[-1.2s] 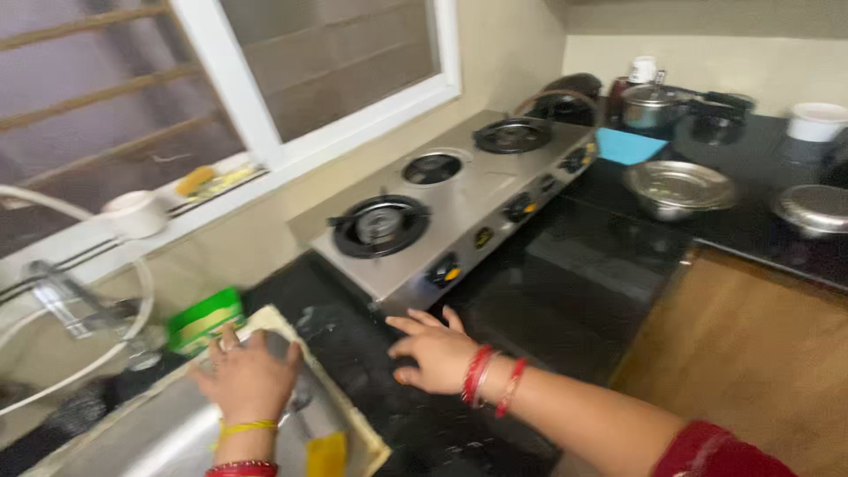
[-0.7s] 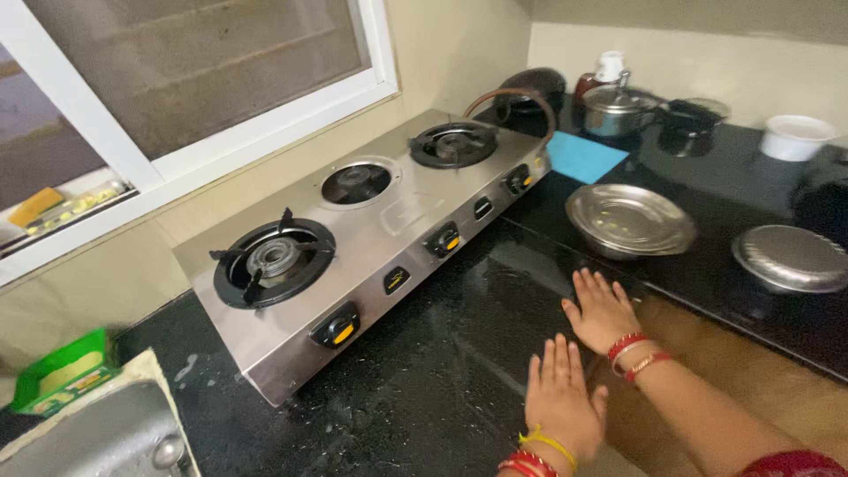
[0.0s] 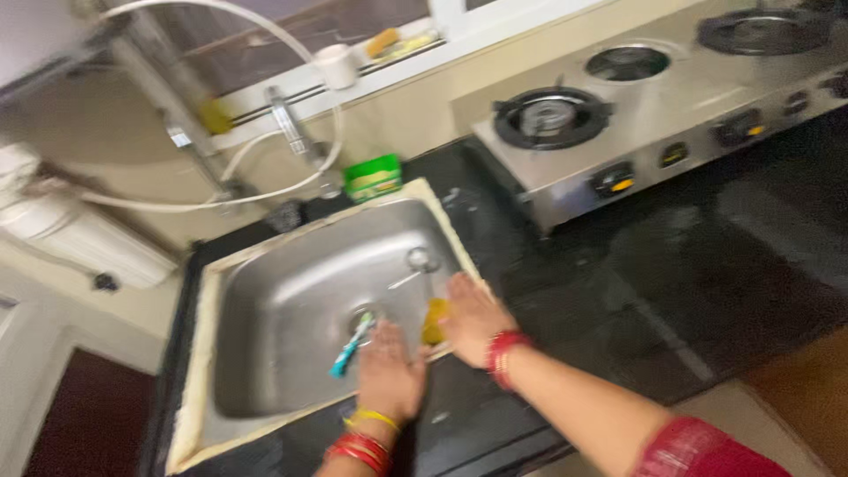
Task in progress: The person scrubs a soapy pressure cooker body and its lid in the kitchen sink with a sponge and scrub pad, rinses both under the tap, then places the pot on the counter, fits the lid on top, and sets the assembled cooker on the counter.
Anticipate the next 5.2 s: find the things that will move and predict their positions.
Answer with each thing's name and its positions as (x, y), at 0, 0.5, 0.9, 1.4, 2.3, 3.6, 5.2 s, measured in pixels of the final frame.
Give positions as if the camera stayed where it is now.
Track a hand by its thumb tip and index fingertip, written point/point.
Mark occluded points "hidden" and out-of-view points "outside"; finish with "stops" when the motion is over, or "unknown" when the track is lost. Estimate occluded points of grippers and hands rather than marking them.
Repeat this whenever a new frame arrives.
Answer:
left hand: (425, 353)/(399, 323) (292, 360)/(287, 346) (527, 342)/(500, 297) (484, 334)/(483, 307) (379, 400)/(357, 360) (345, 204)/(365, 216) (244, 313)/(258, 295)
right hand: (448, 309)/(459, 290) (419, 320)/(417, 301) (554, 274)/(596, 246) (429, 204)/(459, 165) (388, 320)/(400, 299) (351, 222)/(337, 230) (340, 367)/(357, 339)

